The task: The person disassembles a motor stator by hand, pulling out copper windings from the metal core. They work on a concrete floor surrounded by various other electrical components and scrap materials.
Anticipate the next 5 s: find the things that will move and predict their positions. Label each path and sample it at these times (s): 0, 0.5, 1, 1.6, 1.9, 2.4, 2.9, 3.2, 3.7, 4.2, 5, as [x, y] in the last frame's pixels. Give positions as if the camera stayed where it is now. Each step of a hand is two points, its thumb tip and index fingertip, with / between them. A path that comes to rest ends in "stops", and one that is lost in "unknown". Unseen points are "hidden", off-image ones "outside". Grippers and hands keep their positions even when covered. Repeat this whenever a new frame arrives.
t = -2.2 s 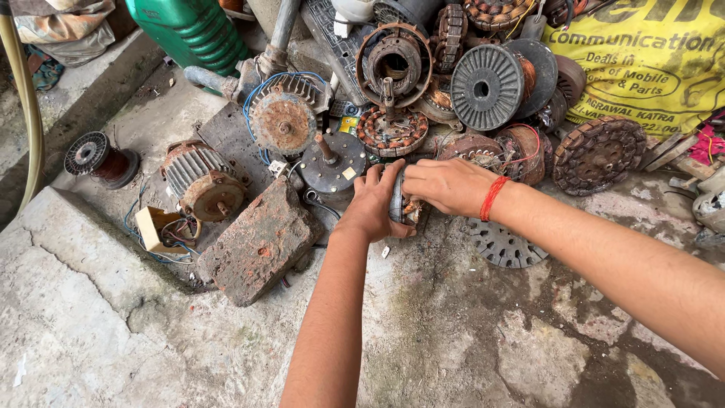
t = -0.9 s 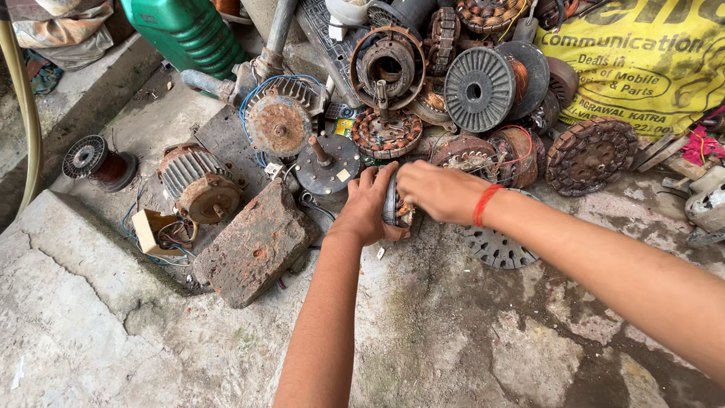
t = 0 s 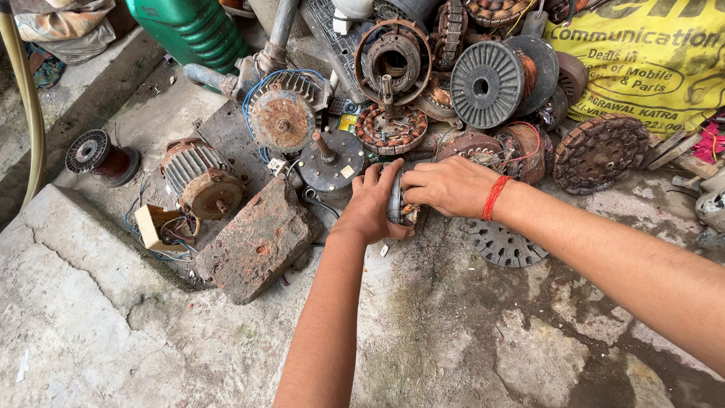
grey ring stator with copper windings: [402, 201] [403, 201] [401, 202] [401, 200] [402, 196] [401, 199] [389, 216] [390, 232] [589, 207] [633, 241] [633, 241]
rusty motor housing with ring frame: [393, 62] [393, 62] [393, 62] [393, 62] [393, 62] [393, 62] [393, 62] [393, 62] [393, 62] [393, 62] [371, 46]
left hand: [406, 244]/[401, 159] [406, 243]/[401, 159] [406, 242]/[400, 157] [406, 241]/[400, 157] [404, 242]/[399, 157] [404, 243]/[398, 158] [395, 255]/[375, 170] [362, 230]/[358, 186] [340, 177]/[353, 138] [370, 177]/[390, 143] [282, 149]/[286, 118]
right hand: [421, 201]/[411, 200] [416, 202]/[412, 194] [411, 203]/[413, 194] [413, 198]/[409, 189] [417, 181]/[424, 178] [401, 172]/[410, 201] [374, 189]/[415, 188] [357, 206]/[395, 179] [538, 187]/[583, 134] [578, 135]/[593, 145] [376, 53]/[392, 33]

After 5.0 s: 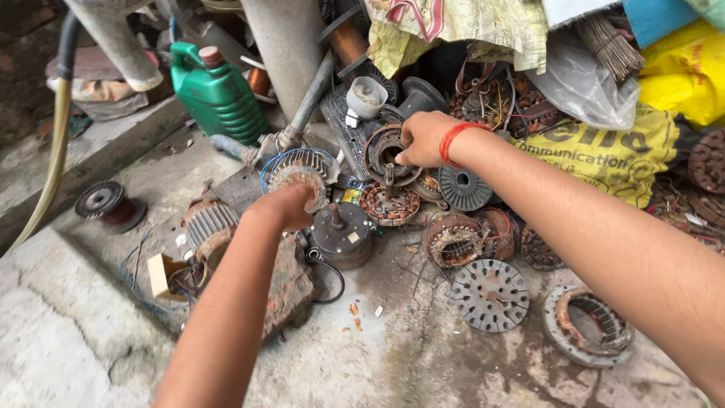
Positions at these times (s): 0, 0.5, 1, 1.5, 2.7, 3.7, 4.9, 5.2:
round copper-wound fan stator with shaft: [390, 204] [390, 204] [390, 204] [390, 204] [402, 228] stops
rusty motor housing with ring frame: [392, 154] [390, 156] [390, 156] [390, 156] [399, 166] [401, 175] stops
rusty brown cylindrical stator: [453, 240] [453, 240] [453, 240] [453, 240] [453, 240] [453, 240] [464, 256] [464, 259]
left hand: [306, 223]/[311, 198] [345, 208]/[328, 210] [330, 227]/[324, 222] [346, 210]/[333, 205] [353, 204]/[343, 200] [343, 222]/[341, 205] [350, 214]/[342, 206] [350, 212]/[342, 207]
right hand: [397, 161]/[409, 148] [410, 170]/[415, 164] [423, 197]/[427, 191] [418, 196]/[420, 184] [405, 212]/[414, 208] [436, 213]/[415, 205] [474, 269]/[480, 246] [477, 275]/[473, 224]

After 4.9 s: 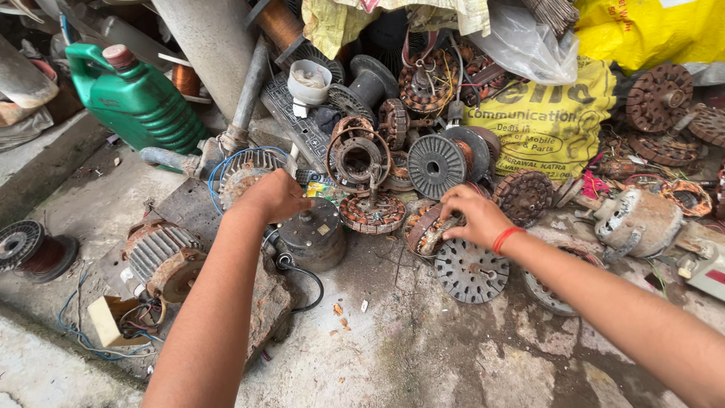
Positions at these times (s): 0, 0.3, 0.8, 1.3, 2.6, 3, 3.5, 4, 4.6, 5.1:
round copper-wound fan stator with shaft: [373, 212] [373, 212] [373, 212] [373, 212] [372, 217] [380, 219] [384, 275] [365, 298] [364, 304] [365, 307]
left hand: [310, 207]/[299, 200] [309, 205]/[299, 201] [308, 202]/[301, 201] [312, 207]/[297, 206] [310, 204]/[297, 203] [310, 213]/[300, 202] [320, 240]/[321, 203] [346, 272]/[356, 246] [356, 307]/[359, 289] [355, 298]/[362, 283]
right hand: [444, 239]/[445, 215] [447, 244]/[435, 195] [448, 229]/[444, 204] [440, 241]/[435, 197] [371, 188]/[386, 180] [374, 185]/[386, 180] [365, 254]/[374, 239] [358, 292]/[363, 279] [373, 304]/[370, 289] [374, 300]/[382, 301]

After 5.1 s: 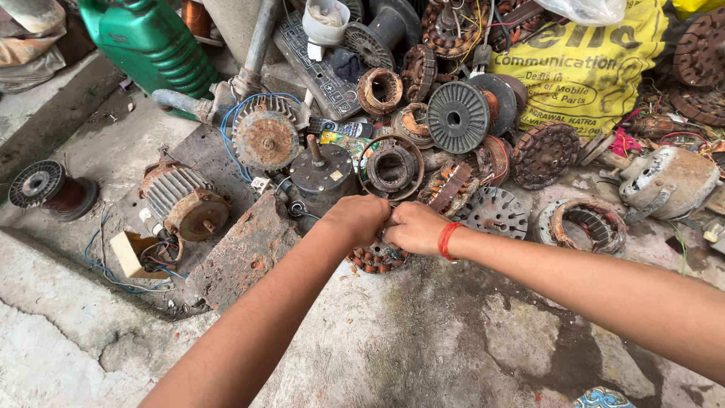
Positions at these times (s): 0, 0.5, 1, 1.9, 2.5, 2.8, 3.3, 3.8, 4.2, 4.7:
round copper-wound fan stator with shaft: [379, 246] [380, 245] [384, 244] [381, 240] [385, 245] [388, 248] [400, 261] [384, 255] stops
left hand: [370, 238]/[377, 223] [372, 236]/[379, 224] [378, 239]/[385, 227] [373, 242]/[381, 229] [380, 234]/[385, 228] [383, 233]/[397, 225] [380, 261]/[386, 245] [381, 239]/[377, 230] [393, 241]/[377, 229] [386, 244]/[383, 232]
right hand: [389, 239]/[397, 241] [396, 243]/[411, 247] [401, 241]/[413, 249] [398, 250]/[398, 249] [393, 245]/[392, 247] [395, 247]/[399, 252] [405, 252]/[406, 252] [401, 229]/[400, 229] [402, 228]/[406, 227] [407, 228]/[410, 228]

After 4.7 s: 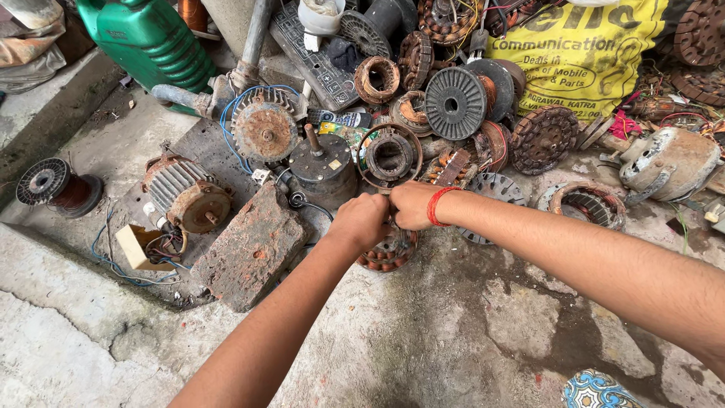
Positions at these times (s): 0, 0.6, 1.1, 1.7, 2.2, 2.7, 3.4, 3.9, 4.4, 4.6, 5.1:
left hand: [385, 232]/[381, 220] [380, 234]/[376, 221] [367, 236]/[368, 226] [367, 240]/[362, 227] [372, 239]/[367, 227] [372, 238]/[363, 228] [363, 233]/[359, 221] [363, 227]/[358, 213] [363, 228]/[359, 213] [362, 228]/[359, 216] [363, 230]/[355, 220]
right hand: [405, 216]/[408, 217] [406, 219]/[398, 219] [393, 235]/[389, 233] [385, 230]/[385, 226] [388, 226]/[388, 228] [395, 191]/[386, 192] [391, 232]/[381, 226] [390, 231]/[381, 219] [388, 239]/[380, 224] [379, 253]/[371, 218] [361, 209]/[358, 206]

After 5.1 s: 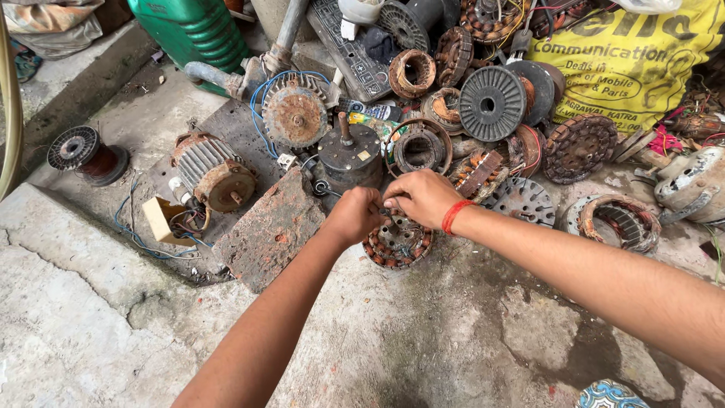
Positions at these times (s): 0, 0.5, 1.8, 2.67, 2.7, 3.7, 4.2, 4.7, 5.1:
round copper-wound fan stator with shaft: [398, 236] [397, 237] [394, 236] [396, 238] [396, 237] [404, 232] [406, 232] [410, 232] [412, 235]
left hand: [387, 224]/[380, 213] [390, 223]/[381, 215] [387, 224]/[381, 213] [395, 207]/[394, 216] [394, 209]/[396, 214] [381, 177]/[393, 193] [414, 212]/[408, 204] [426, 215]/[418, 201] [427, 219]/[412, 200]
right hand: [388, 203]/[386, 199] [384, 198]/[379, 200] [422, 228]/[414, 230] [401, 199]/[407, 214] [401, 199]/[407, 213] [408, 187]/[414, 203] [401, 187]/[409, 202] [407, 189]/[431, 199] [404, 193]/[419, 207]

